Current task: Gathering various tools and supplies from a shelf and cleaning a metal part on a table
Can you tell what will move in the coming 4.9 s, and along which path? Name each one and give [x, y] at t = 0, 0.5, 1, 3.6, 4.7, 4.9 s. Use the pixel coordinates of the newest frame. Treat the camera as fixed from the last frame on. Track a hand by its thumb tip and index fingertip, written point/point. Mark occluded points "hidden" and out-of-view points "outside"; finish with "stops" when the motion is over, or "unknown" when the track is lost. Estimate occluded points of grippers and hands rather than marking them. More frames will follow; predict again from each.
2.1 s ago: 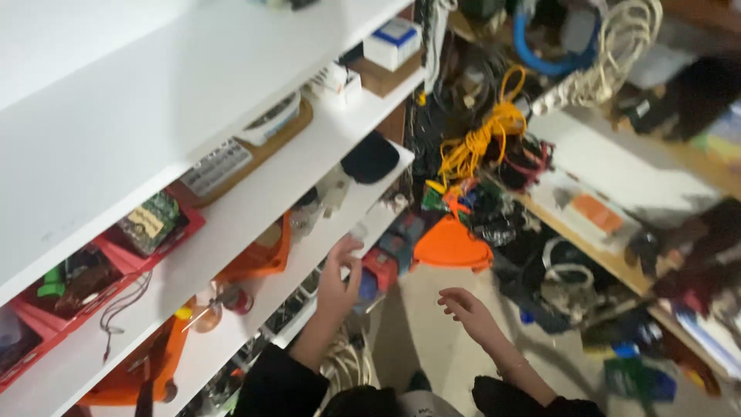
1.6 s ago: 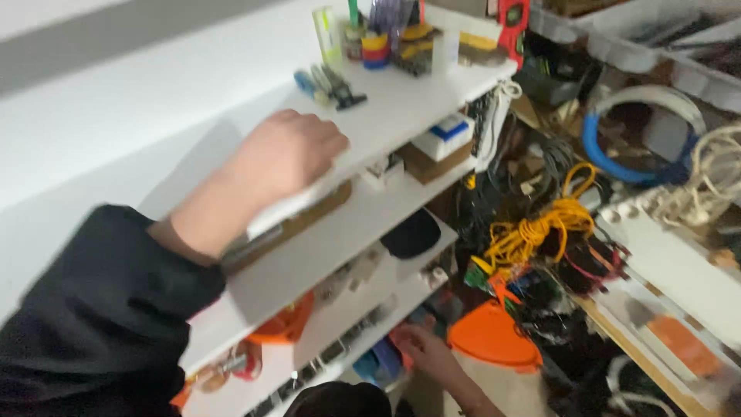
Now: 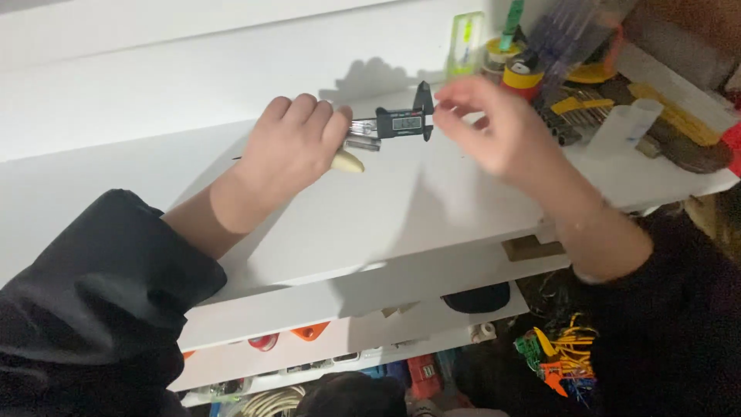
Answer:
digital caliper bundled with small hand tools: [373, 130] [373, 138] [364, 142] [343, 105] [321, 185] [245, 259]
clear plastic case with neon green insert: [465, 46] [465, 46] [465, 46] [363, 120] hidden hidden
solder spool with green stick: [502, 50] [502, 50] hidden hidden [443, 74] [429, 76]
left hand: [324, 119]/[335, 116] [327, 124]/[338, 124] [316, 150]/[329, 145] [328, 137]/[318, 115] [282, 198]/[289, 169] [209, 285]/[220, 236]
right hand: [443, 119]/[435, 103] [418, 124]/[408, 121] [435, 32]/[436, 32] unknown

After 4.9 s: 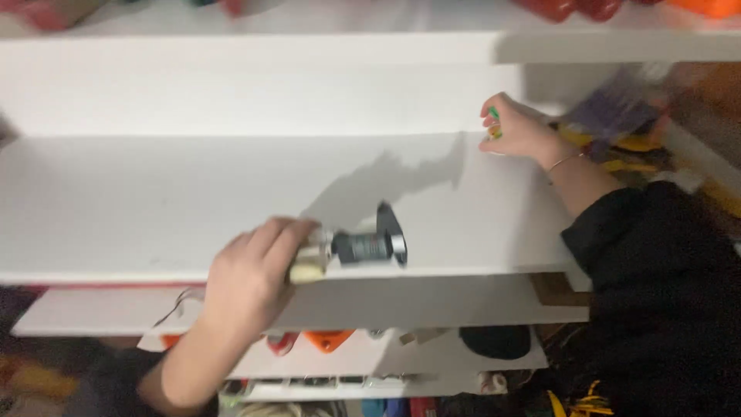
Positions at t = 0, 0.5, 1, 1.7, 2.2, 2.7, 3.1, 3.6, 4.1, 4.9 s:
digital caliper bundled with small hand tools: [336, 248] outside outside hidden hidden hidden hidden hidden hidden hidden
solder spool with green stick: [494, 125] outside hidden hidden hidden hidden hidden hidden hidden hidden
left hand: [294, 267]/[314, 227] outside outside unknown
right hand: [479, 146]/[486, 116] outside unknown

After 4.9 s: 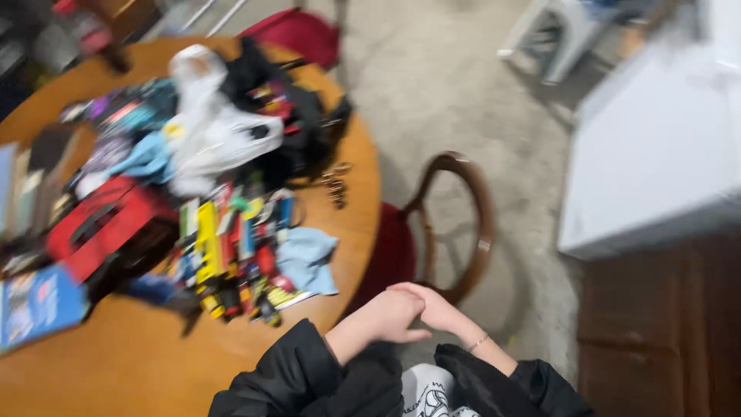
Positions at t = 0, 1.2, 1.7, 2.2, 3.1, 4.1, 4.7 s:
left hand: [428, 334]/[413, 319] outside outside outside outside outside outside
right hand: [415, 313]/[391, 291] outside outside outside unknown

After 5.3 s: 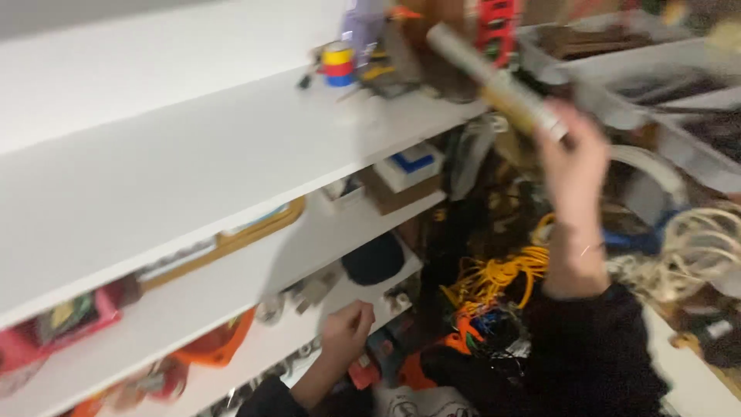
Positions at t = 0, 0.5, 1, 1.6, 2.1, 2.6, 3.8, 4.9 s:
white folding ruler with yellow utility knife: [498, 83] [349, 265] [296, 325] [247, 394] outside outside hidden hidden
translucent plastic tube: [356, 112] [356, 112] [356, 112] [305, 136] hidden hidden hidden hidden
left hand: [373, 311]/[371, 325] [386, 261]/[380, 266] [332, 350]/[324, 348] [288, 416]/[282, 411] outside outside unknown
right hand: [536, 134]/[544, 110] [406, 297]/[400, 274] [357, 154]/[361, 100] [284, 148]/[290, 148] [214, 169]/[227, 141] outside unknown

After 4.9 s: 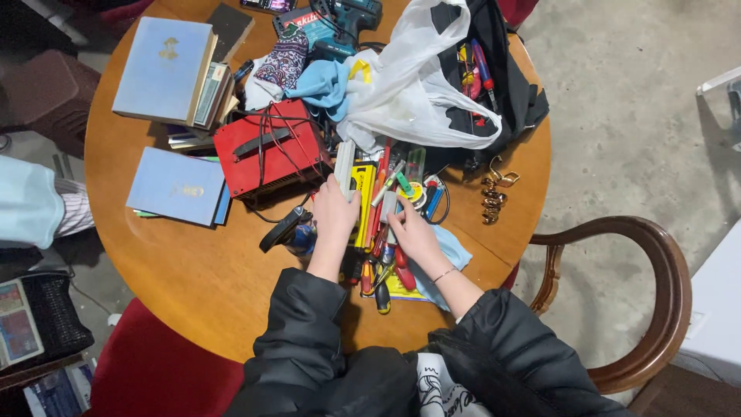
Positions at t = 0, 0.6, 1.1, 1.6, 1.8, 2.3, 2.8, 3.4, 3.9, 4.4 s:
white folding ruler with yellow utility knife: [344, 174] [343, 205] hidden hidden hidden hidden hidden hidden hidden hidden
left hand: [358, 193]/[332, 176] [415, 242]/[411, 220] outside outside outside outside outside outside outside outside
right hand: [387, 214]/[398, 198] [472, 300]/[475, 285] outside outside outside outside outside outside unknown

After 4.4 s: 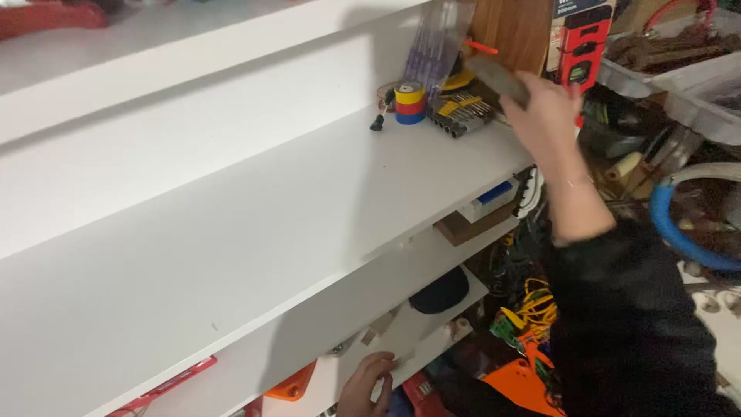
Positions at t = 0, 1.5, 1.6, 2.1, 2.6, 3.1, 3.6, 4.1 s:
gray rectangular sharpening stone: [498, 79] [376, 346] [379, 347] [386, 352] [395, 342] [377, 329] [381, 332] [395, 372]
left hand: [388, 375]/[398, 364] [349, 315]/[372, 293] [350, 315]/[361, 280] [328, 330]/[367, 304] [360, 314]/[366, 280] [357, 299]/[376, 281] [362, 303]/[376, 286] [373, 381]/[367, 332]
right hand: [504, 98]/[518, 73] [406, 362]/[376, 378] [405, 360]/[376, 363] [414, 356]/[383, 355] [416, 346]/[388, 334] [396, 344]/[379, 338] [400, 351]/[382, 321] [418, 376]/[391, 356]

